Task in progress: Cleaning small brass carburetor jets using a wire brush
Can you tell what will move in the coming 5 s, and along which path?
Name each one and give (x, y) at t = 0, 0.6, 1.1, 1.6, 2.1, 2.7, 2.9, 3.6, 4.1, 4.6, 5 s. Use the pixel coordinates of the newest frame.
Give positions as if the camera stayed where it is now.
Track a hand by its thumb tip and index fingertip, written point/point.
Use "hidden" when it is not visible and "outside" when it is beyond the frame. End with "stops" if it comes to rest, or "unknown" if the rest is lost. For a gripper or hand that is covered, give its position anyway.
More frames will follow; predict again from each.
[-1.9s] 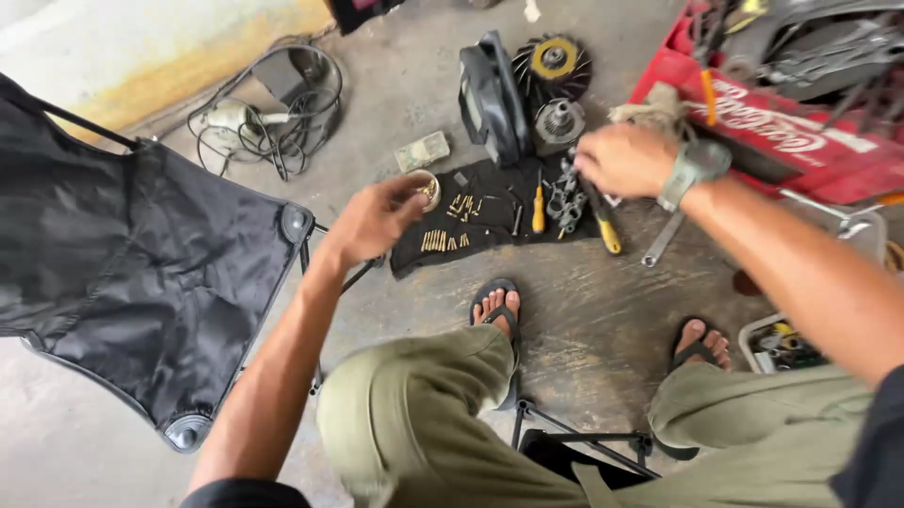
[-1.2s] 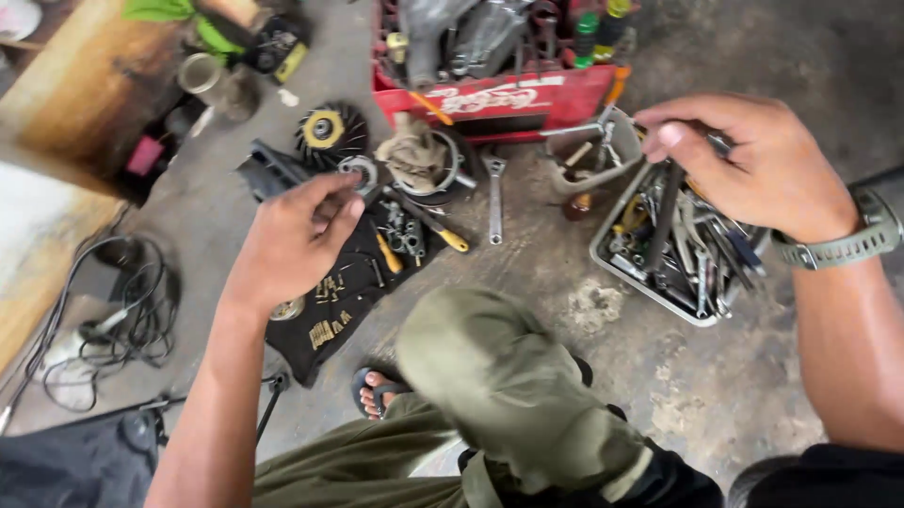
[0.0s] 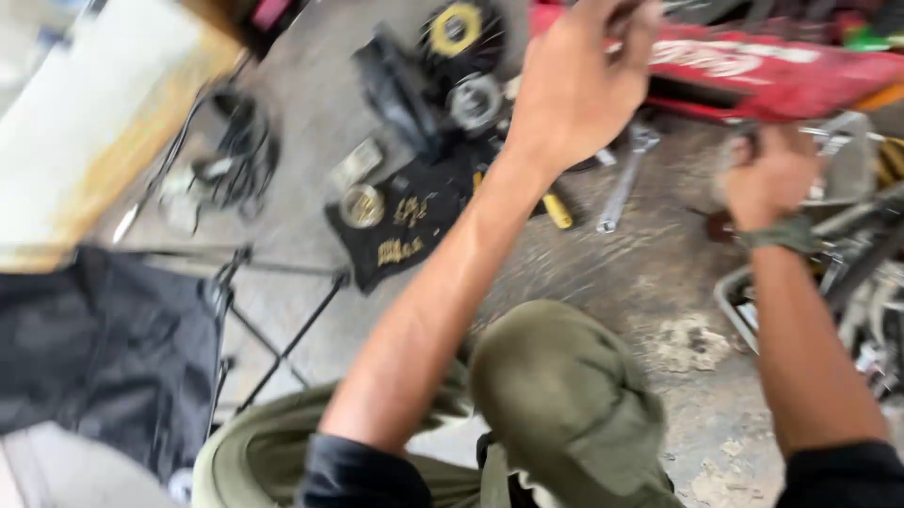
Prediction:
small wire brush: (744, 144) (439, 190) (444, 185) (448, 181) (444, 178) (451, 182) (445, 180) (442, 211) (447, 202) (437, 199) (441, 205)
slim brass jet tube: hidden hidden hidden hidden hidden hidden (389, 175) (434, 224) (406, 217) (416, 216) (426, 229)
short brass jet: hidden hidden hidden hidden hidden hidden (392, 185) (436, 229) (408, 227) (409, 229) (421, 236)
left hand: (649, 29)/(649, 17) (346, 186)/(348, 180) (392, 204)/(394, 196) (404, 197)/(409, 196) (404, 217)/(407, 194) (400, 195)/(392, 172) (396, 198)/(384, 167) (447, 243)/(430, 219) (416, 236)/(399, 208) (402, 232)/(396, 220) (416, 239)/(415, 234)
right hand: (739, 139)/(750, 126) (439, 196)/(433, 182) (447, 199)/(447, 193) (450, 194)/(449, 188) (443, 192)/(439, 189) (453, 195)/(449, 192) (443, 199)/(441, 192) (435, 228)/(439, 225) (452, 208)/(447, 215) (427, 218)/(428, 216) (434, 226)/(439, 227)

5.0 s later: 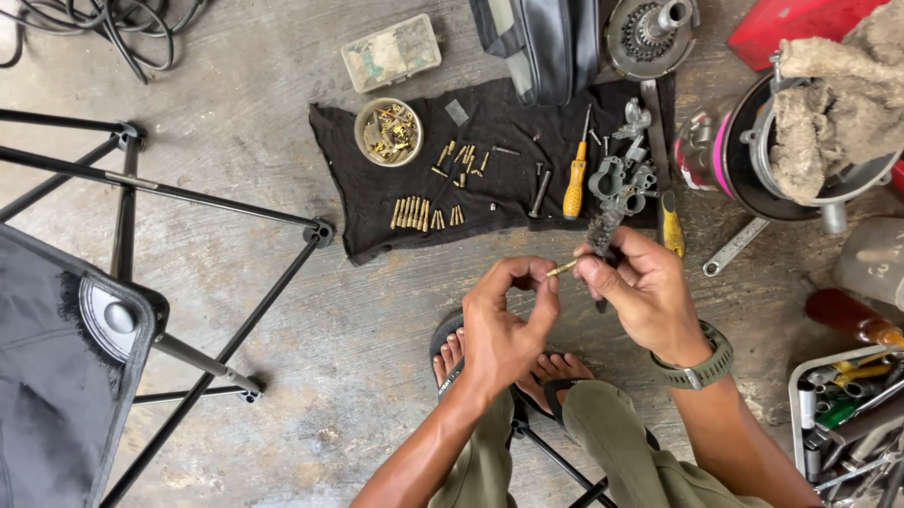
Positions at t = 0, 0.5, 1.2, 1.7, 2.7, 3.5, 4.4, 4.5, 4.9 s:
small wire brush: (602, 233) (523, 215) (521, 224) (530, 229) (520, 219) (538, 201) (469, 166) (465, 150) (435, 156)
slim brass jet tube: (566, 265) (508, 242) (508, 250) (517, 254) (504, 233) (522, 221) hidden hidden hidden
short brass jet: (552, 274) (496, 246) (497, 253) (507, 256) (492, 237) hidden hidden hidden hidden
left hand: (551, 281)/(550, 273) (492, 250)/(493, 242) (508, 253)/(502, 245) (511, 255)/(509, 252) (492, 235)/(495, 231) (452, 232)/(470, 251) (429, 187)/(425, 180) (423, 188)/(420, 179) (408, 203)/(400, 193)
right hand: (580, 263)/(582, 264) (524, 242)/(523, 244) (514, 246)/(515, 254) (524, 248)/(526, 255) (507, 227)/(507, 222) (523, 218)/(524, 214) (483, 180)/(478, 155) (470, 166)/(468, 141) (451, 163)/(444, 153)

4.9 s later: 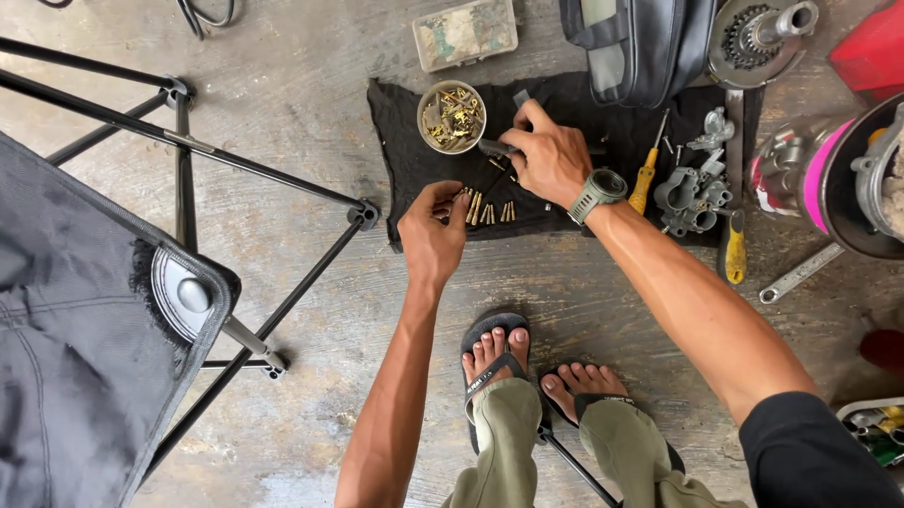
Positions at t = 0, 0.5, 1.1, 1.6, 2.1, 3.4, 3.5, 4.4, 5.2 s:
small wire brush: (496, 148) (563, 172) (593, 205) (595, 217) (594, 228) (597, 168) (602, 170) (624, 240) (628, 209)
short brass jet: hidden (484, 199) (522, 217) (526, 218) (534, 224) hidden hidden (511, 171) (511, 171)
slim brass jet tube: hidden (522, 193) (541, 212) (547, 215) (560, 222) (569, 186) (572, 187) (581, 232) (592, 210)
left hand: (466, 196)/(459, 184) (488, 207)/(481, 190) (526, 224)/(523, 212) (531, 224)/(531, 213) (540, 229)/(540, 218) (521, 179)/(523, 163) (520, 182)/(522, 172) (563, 240)/(559, 220) (512, 204)/(508, 193)
right hand: (512, 157)/(506, 145) (537, 187)/(527, 179) (555, 202)/(552, 201) (559, 208)/(554, 207) (559, 223)/(554, 215) (582, 189)/(580, 176) (584, 190)/(582, 176) (590, 231)/(586, 224) (603, 211)/(597, 205)

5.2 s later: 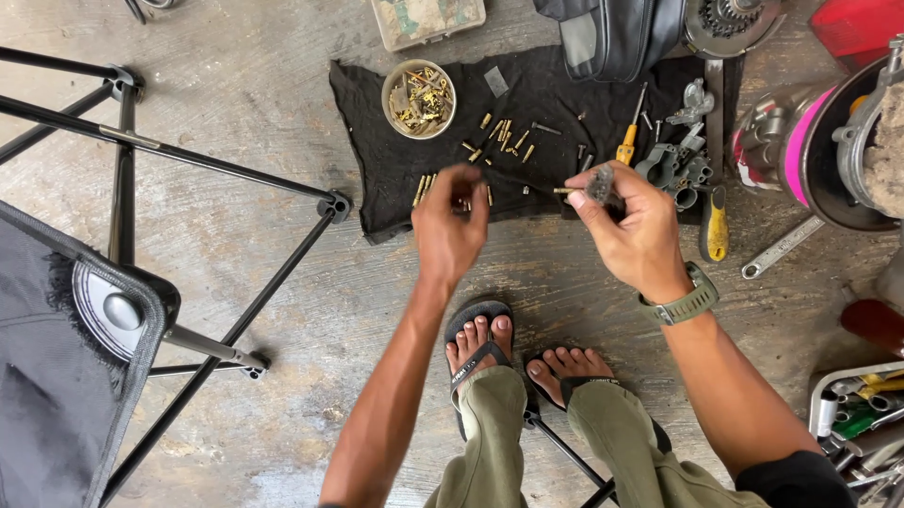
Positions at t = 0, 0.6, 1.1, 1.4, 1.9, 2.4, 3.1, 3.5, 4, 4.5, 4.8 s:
small wire brush: (602, 188) (641, 184) (653, 205) (655, 217) (647, 235) (588, 215) (599, 186) (599, 184) (598, 195) (589, 208) (575, 204)
short brass jet: (475, 155) (475, 155) (475, 155) (475, 155) (475, 155) (475, 155) hidden hidden (528, 210) (534, 219) (526, 222)
slim brass jet tube: (565, 190) (582, 193) (585, 208) (583, 214) (583, 216) (557, 227) (563, 201) (562, 200) (550, 205) (549, 217) (543, 218)
stubby brass jet holder: hidden hidden (540, 191) (554, 213) (563, 217) (540, 232) hidden hidden hidden hidden hidden
left hand: (484, 188)/(479, 176) (490, 129)/(491, 124) (537, 202)/(538, 177) (547, 221)/(548, 197) (557, 225)/(555, 203) (534, 236)/(534, 224) (504, 160)/(506, 142) (478, 164)/(477, 144) (535, 219)/(537, 203) (537, 223)/(542, 213) (535, 226)/(535, 214)
right hand: (576, 192)/(570, 185) (589, 196)/(586, 184) (595, 207)/(598, 195) (594, 213)/(597, 204) (592, 215)/(591, 208) (570, 228)/(562, 225) (573, 206)/(568, 193) (570, 204)/(566, 193) (560, 204)/(559, 191) (556, 215)/(555, 209) (554, 217)/(553, 216)

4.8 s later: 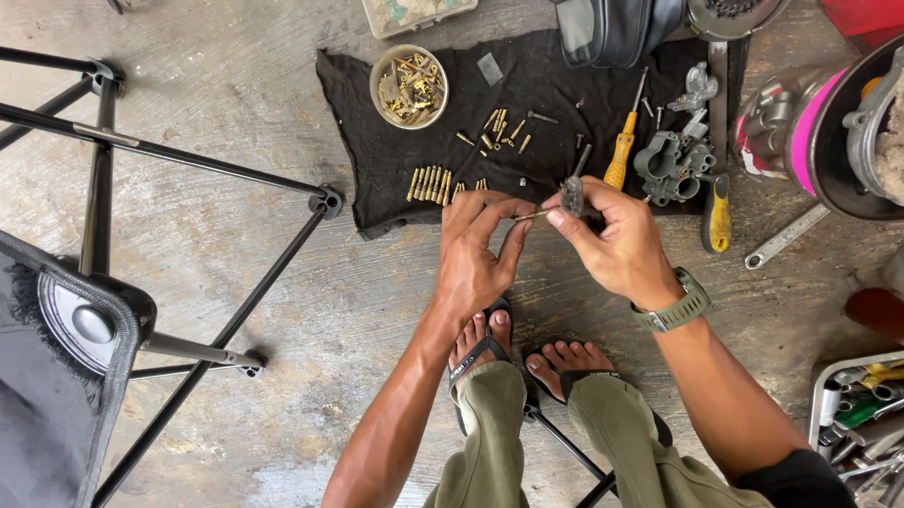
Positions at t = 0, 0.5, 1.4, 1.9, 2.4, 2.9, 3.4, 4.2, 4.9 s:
small wire brush: (572, 198) (531, 131) (588, 166) (600, 174) (629, 196) (650, 269) (605, 338) (572, 280) (563, 269)
short brass jet: (521, 219) (513, 212) (499, 201) (508, 203) (517, 210) (531, 250) (540, 271) (511, 271) (506, 270)
slim brass jet tube: (540, 213) (532, 205) (518, 190) (521, 195) (530, 200) (546, 244) (557, 266) (529, 266) (522, 265)
left hand: (531, 221)/(531, 209) (470, 198)/(471, 186) (505, 204)/(504, 195) (506, 209)/(507, 200) (517, 216)/(516, 204) (529, 253)/(530, 242) (546, 271)/(543, 261) (531, 271)/(528, 261) (525, 270)/(521, 262)
right hand: (551, 212)/(549, 210) (530, 150)/(538, 133) (526, 191)/(533, 178) (522, 199)/(532, 186) (530, 198)/(544, 199) (549, 249)/(551, 237) (570, 261)/(560, 261) (538, 250)/(552, 276) (530, 252)/(542, 276)

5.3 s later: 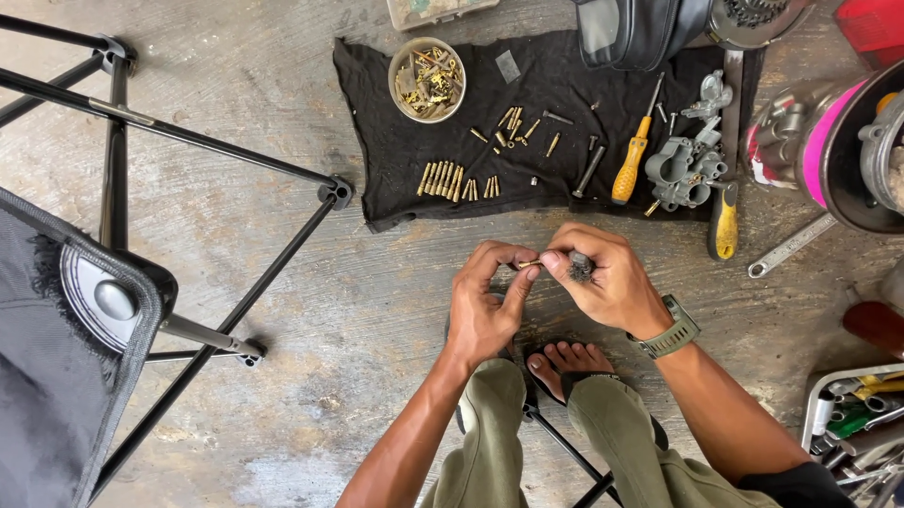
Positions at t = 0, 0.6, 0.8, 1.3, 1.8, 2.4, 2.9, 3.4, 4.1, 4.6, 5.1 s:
small wire brush: (579, 267) (571, 247) (597, 222) (602, 250) (729, 309) hidden hidden outside outside outside outside
short brass jet: (523, 265) (515, 258) (515, 257) (530, 269) (613, 346) hidden hidden outside outside outside outside
slim brass jet tube: (535, 262) (537, 253) (535, 246) (556, 257) (645, 336) hidden hidden outside outside outside outside
left hand: (536, 267)/(535, 257) (525, 263)/(526, 250) (527, 261)/(520, 246) (543, 271)/(544, 259) (640, 355)/(638, 341) unknown
right hand: (544, 252)/(550, 266) (554, 257)/(548, 249) (591, 259)/(571, 239) (614, 273)/(620, 267) (743, 334)/(747, 321) unknown

